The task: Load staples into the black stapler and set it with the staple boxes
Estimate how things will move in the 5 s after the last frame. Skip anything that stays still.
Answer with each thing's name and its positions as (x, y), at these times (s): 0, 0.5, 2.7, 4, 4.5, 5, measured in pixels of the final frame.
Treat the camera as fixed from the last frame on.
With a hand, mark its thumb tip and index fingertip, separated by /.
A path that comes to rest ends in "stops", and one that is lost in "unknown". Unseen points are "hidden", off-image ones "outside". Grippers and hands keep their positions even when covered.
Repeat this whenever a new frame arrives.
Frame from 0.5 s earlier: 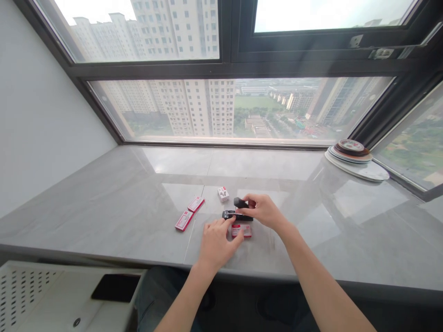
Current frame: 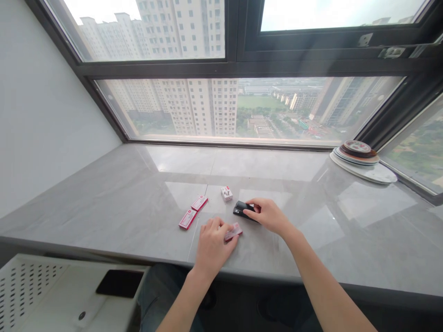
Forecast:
black stapler: (245, 210) (248, 213) (183, 202) stops
red and white staple box: (233, 231) (197, 220) hidden (174, 208) stops
small white patterned box: (226, 193) (226, 193) (177, 192) stops
left hand: (233, 235)/(234, 228) (201, 221)/(198, 221) (177, 201)/(180, 191) unknown
right hand: (247, 211)/(246, 208) (250, 212)/(250, 209) (182, 202)/(183, 196) (265, 232)/(261, 215) (265, 232)/(262, 215) (259, 232)/(261, 213)

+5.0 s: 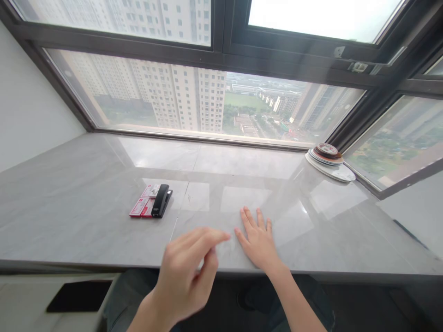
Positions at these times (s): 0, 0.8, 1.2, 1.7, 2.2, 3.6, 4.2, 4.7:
black stapler: (161, 200) (161, 200) (161, 200) (161, 200) (161, 200) (222, 198) (237, 201) (237, 201)
red and white staple box: (148, 208) (148, 208) (148, 208) (148, 208) (148, 208) (148, 208) (148, 208) (170, 213)
right hand: (239, 229)/(242, 210) (239, 228)/(241, 210) (239, 229)/(242, 210) (239, 229)/(241, 211) (236, 224)/(240, 208) (219, 195)/(220, 188) (269, 216)/(262, 210) (243, 232)/(238, 231)

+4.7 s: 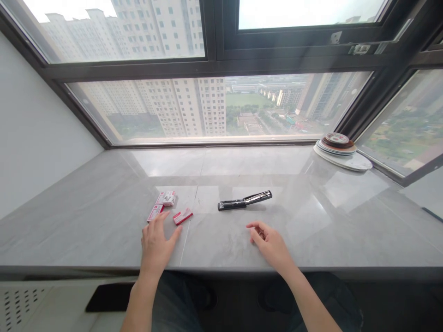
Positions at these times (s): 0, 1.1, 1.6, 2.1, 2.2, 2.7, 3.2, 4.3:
black stapler: (244, 201) (244, 201) (244, 201) (244, 201) (244, 201) (247, 208) (248, 210) (232, 211)
red and white staple box: (183, 217) (240, 228) (241, 228) (237, 228) (238, 228) (229, 222) stops
left hand: (178, 226)/(172, 216) (235, 236)/(237, 218) (235, 236)/(237, 217) (230, 225)/(233, 221) (227, 222)/(230, 217) stops
right hand: (253, 231)/(248, 230) (248, 224)/(248, 227) (256, 225)/(255, 225) (247, 236)/(245, 228) (245, 236)/(243, 225) (238, 213)/(234, 213) stops

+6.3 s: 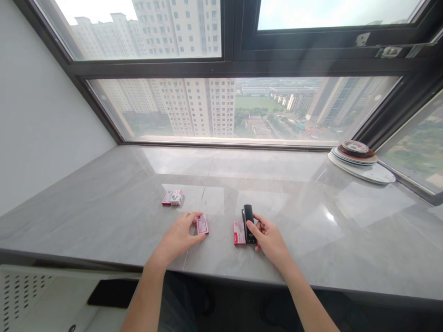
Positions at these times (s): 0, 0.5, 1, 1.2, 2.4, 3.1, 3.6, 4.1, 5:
black stapler: (249, 223) (249, 224) (249, 225) (249, 225) (250, 225) (248, 225) (307, 215) (334, 215) (334, 215)
red and white staple box: (202, 224) (240, 232) (240, 234) (240, 234) hidden hidden hidden hidden hidden
red and white staple box: (167, 198) (167, 198) (167, 199) (169, 211) (241, 231) (238, 231) (301, 221) (325, 221) (325, 221)
small white patterned box: (177, 197) (177, 197) (177, 197) (177, 197) (177, 197) (235, 212) (289, 203) (313, 204) (313, 204)
left hand: (205, 234)/(205, 216) (250, 251)/(249, 226) (167, 204)/(171, 191) (170, 220)/(169, 205) (178, 192)/(174, 194) (234, 212)/(233, 211) (294, 208)/(287, 202) (313, 213)/(303, 197) (240, 236)/(237, 217)
right hand: (251, 222)/(251, 216) (251, 223)/(249, 218) (251, 224)/(250, 217) (251, 223)/(250, 218) (249, 251)/(259, 221) (242, 248)/(241, 224) (305, 236)/(300, 224) (341, 234)/(340, 212) (255, 233)/(255, 214)

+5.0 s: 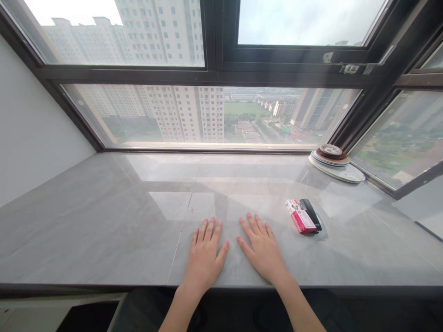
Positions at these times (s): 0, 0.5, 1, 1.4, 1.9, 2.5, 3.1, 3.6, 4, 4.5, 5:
black stapler: (311, 215) (311, 215) (311, 215) (311, 215) (311, 215) (311, 215) (311, 215) (311, 215) (311, 215) (311, 215) (288, 219)
red and white staple box: (303, 220) (303, 220) (303, 220) (303, 220) (303, 220) (303, 220) (303, 220) (303, 220) (303, 220) (303, 220) (279, 224)
small white patterned box: (292, 206) (292, 206) (292, 206) (292, 206) (292, 206) (292, 206) (292, 206) (292, 206) (292, 206) (292, 206) (276, 208)

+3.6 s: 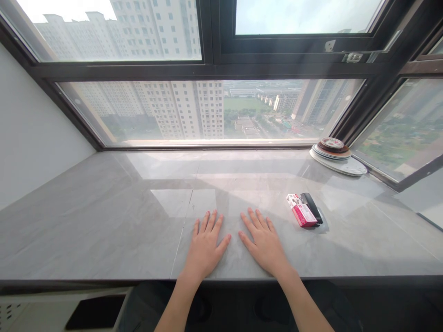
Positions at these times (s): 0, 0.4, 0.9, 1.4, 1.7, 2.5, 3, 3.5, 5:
black stapler: (312, 208) (312, 208) (312, 208) (290, 213) (278, 215) (242, 226) (242, 226) (241, 226) (242, 216)
red and white staple box: hidden hidden hidden hidden hidden hidden (210, 228) (211, 227) (230, 238)
red and white staple box: (305, 215) (305, 215) (305, 215) (280, 218) (268, 220) (202, 219) (178, 219) (173, 233) (173, 233)
small white patterned box: (293, 200) (293, 200) (293, 200) (277, 202) (266, 204) (211, 210) stops

